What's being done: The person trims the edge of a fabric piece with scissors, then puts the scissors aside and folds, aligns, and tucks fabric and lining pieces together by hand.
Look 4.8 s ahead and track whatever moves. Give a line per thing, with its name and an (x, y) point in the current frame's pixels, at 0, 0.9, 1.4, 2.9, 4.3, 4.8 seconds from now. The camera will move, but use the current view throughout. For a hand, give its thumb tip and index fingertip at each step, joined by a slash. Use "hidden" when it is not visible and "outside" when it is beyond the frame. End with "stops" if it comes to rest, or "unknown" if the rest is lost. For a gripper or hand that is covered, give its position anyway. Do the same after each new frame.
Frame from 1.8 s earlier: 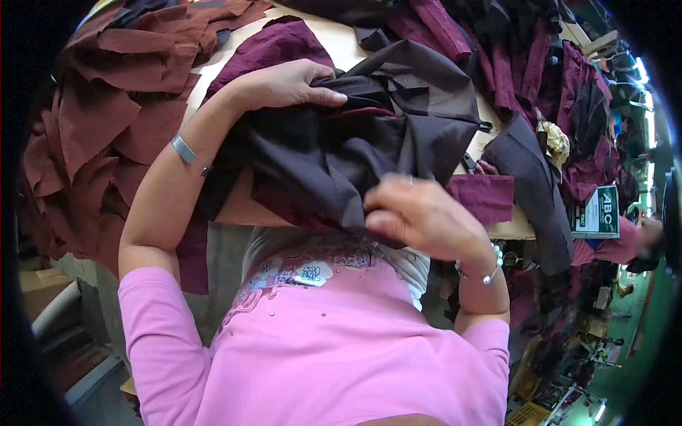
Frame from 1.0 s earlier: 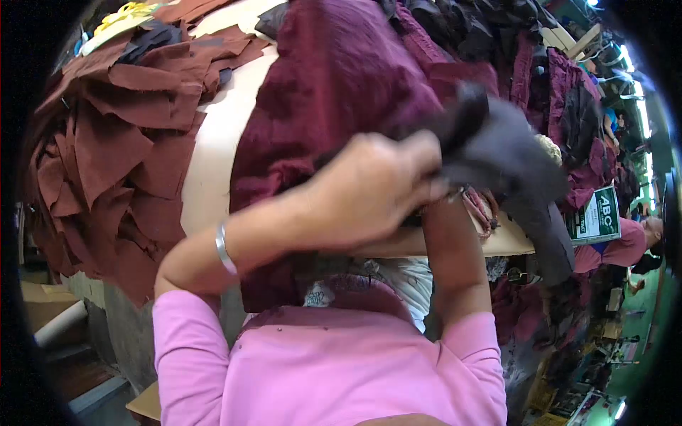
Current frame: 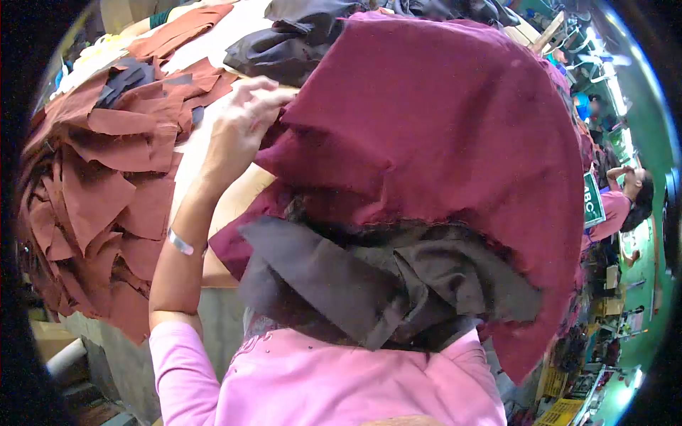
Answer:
maroon fabric bag with black lining: (405, 186) (378, 201) (331, 165) (301, 168) (356, 161) (346, 166)
left hand: (267, 113)/(282, 83) (402, 279)/(415, 274) (235, 88)/(231, 87) (263, 179)/(253, 160) (361, 295)/(372, 283) (390, 212)/(400, 154)
right hand: (333, 194)/(324, 167) (374, 237)/(360, 218) (458, 117)/(443, 98) (310, 192)/(320, 177) (392, 222)/(376, 211) (349, 138)/(334, 125)

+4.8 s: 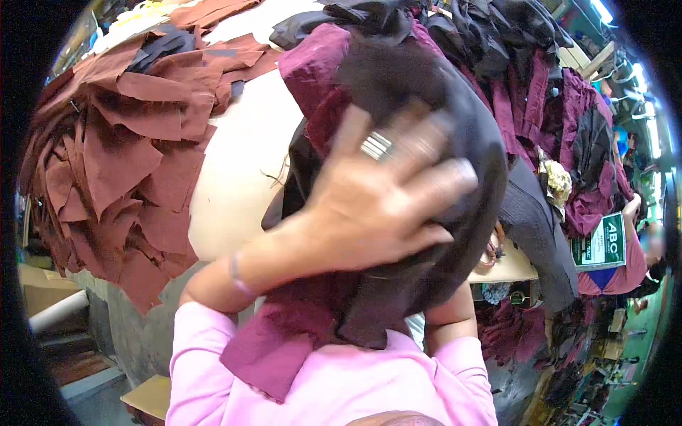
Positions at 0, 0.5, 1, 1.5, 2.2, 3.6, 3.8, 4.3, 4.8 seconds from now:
maroon fabric bag with black lining: (394, 170) (402, 171) (402, 169) (412, 187) (363, 159) (366, 129) (382, 121) (380, 115) (368, 117)
left hand: (434, 229)/(458, 173) (447, 284)/(482, 268) (423, 191)/(395, 101) (415, 281)/(410, 227) (298, 126)/(300, 107) (368, 175)/(376, 157) (307, 124)/(311, 121) (353, 150)/(359, 143) (352, 151)/(383, 143)
right hand: (399, 139)/(385, 123) (433, 180)/(425, 159) (423, 224)/(417, 204) (423, 212)/(418, 190) (407, 170)/(394, 151) (481, 84)/(461, 79) (509, 102)/(501, 105) (507, 109)/(495, 104) (417, 121)/(423, 120)

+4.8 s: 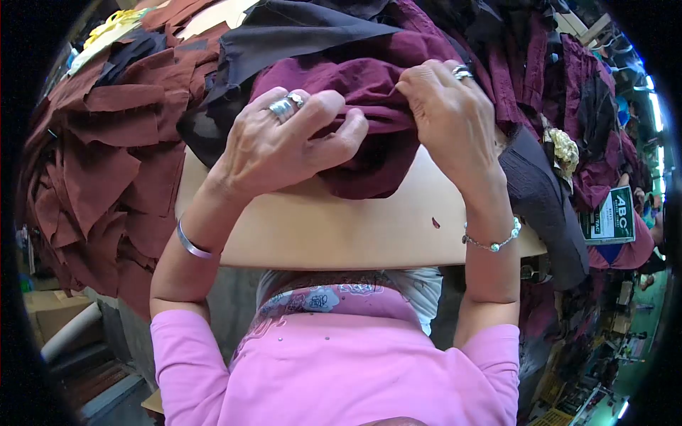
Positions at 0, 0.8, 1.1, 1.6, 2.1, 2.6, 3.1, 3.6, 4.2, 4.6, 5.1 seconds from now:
maroon fabric bag with black lining: (341, 91) (336, 126) (331, 135) (346, 136) (362, 134) (361, 127) (388, 104) (336, 115) (323, 130) (302, 112) (319, 120)
left hand: (326, 131)/(359, 118) (320, 129)/(314, 117) (293, 83)/(289, 71) (303, 84)/(296, 68) (319, 174)/(287, 125) (351, 202)/(319, 120) (275, 74)/(280, 51) (231, 67)/(224, 48) (296, 186)/(293, 142) (223, 170)/(239, 141) (319, 104)/(316, 93)
right hand: (401, 89)/(408, 88) (336, 241)/(379, 231) (393, 215)/(408, 217) (418, 96)/(418, 89) (495, 110)/(495, 88) (388, 186)/(385, 183) (557, 110)/(532, 103) (321, 208)/(334, 185) (391, 144)/(406, 135) (343, 107)/(334, 104) (346, 157)/(342, 104)

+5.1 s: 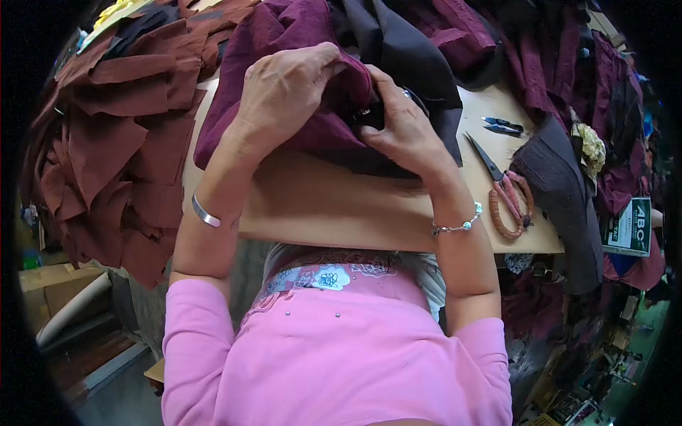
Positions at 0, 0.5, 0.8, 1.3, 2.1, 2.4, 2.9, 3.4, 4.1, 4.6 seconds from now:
maroon fabric bag with black lining: (336, 85) (342, 69) (332, 61) (332, 74) (329, 83) (318, 96) (318, 99) (319, 102) (319, 106) (319, 109)
left hand: (336, 68)/(333, 56) (321, 39)/(315, 30) (310, 46)/(311, 35) (348, 115)/(350, 115) (320, 128)/(337, 114) (309, 148)/(323, 149) (326, 151)/(324, 138) (325, 149)/(324, 132) (322, 153)/(322, 143) (325, 156)/(330, 154)
right hand: (364, 127)/(362, 71) (348, 139)/(338, 130) (360, 118)/(363, 95) (366, 74)/(379, 81) (403, 76)/(409, 59) (342, 115)/(351, 111) (321, 128)/(355, 118) (333, 148)/(347, 114) (354, 130)/(364, 111) (350, 132)/(345, 111)

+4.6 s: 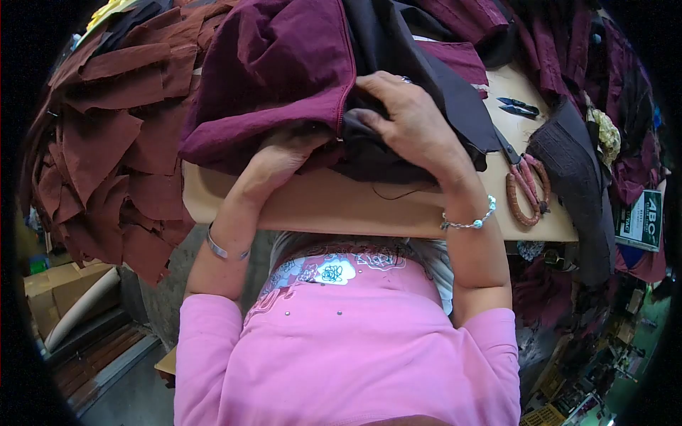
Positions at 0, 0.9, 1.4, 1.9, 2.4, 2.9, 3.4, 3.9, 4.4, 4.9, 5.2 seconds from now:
maroon fabric bag with black lining: (325, 85) (318, 93) (321, 89) (314, 90) (347, 81) (323, 77) (328, 82) (332, 85) (345, 78) (367, 90) (368, 89)
left hand: (333, 136)/(339, 134) (325, 123)/(333, 111) (342, 136)/(341, 128) (351, 162)/(347, 150) (358, 115)/(378, 81) (282, 67)/(281, 61) (274, 79)/(267, 52) (295, 56)/(276, 68) (319, 14)/(307, 10) (368, 44)/(365, 39) (361, 30)/(353, 33)
right hand: (360, 109)/(353, 87) (347, 91)/(359, 77) (377, 64)/(384, 83) (347, 79)/(340, 82) (403, 43)/(385, 51) (335, 133)/(360, 111) (340, 107)/(349, 88) (333, 101)/(347, 82) (360, 100)/(337, 71) (363, 116)/(331, 85) (353, 108)/(334, 71)

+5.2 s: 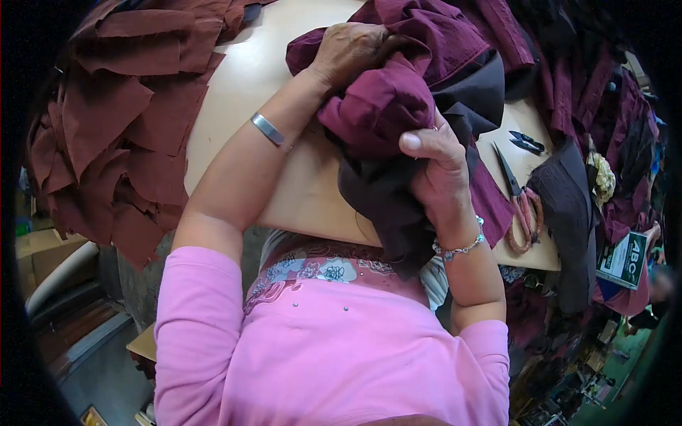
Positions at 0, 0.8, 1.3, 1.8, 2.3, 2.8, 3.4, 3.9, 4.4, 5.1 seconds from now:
maroon fabric bag with black lining: (403, 106) (429, 117) (423, 115) (427, 108) (446, 110) (442, 106) (437, 110) (434, 113) (431, 117) (428, 118)
left hand: (402, 44)/(390, 44) (397, 134)/(381, 105) (324, 89)/(345, 72) (317, 81)/(324, 71) (374, 85)/(371, 72) (365, 94)/(386, 80) (371, 119)/(369, 98) (379, 94)/(384, 78) (386, 130)/(386, 113) (367, 155)/(359, 142)
right hand: (404, 132)/(383, 86) (444, 90)/(409, 89) (368, 152)/(360, 115) (421, 98)/(442, 93) (372, 170)/(374, 157) (398, 171)/(405, 155) (417, 96)/(423, 86) (395, 123)/(407, 104) (420, 87)/(424, 87) (391, 78)/(402, 81)

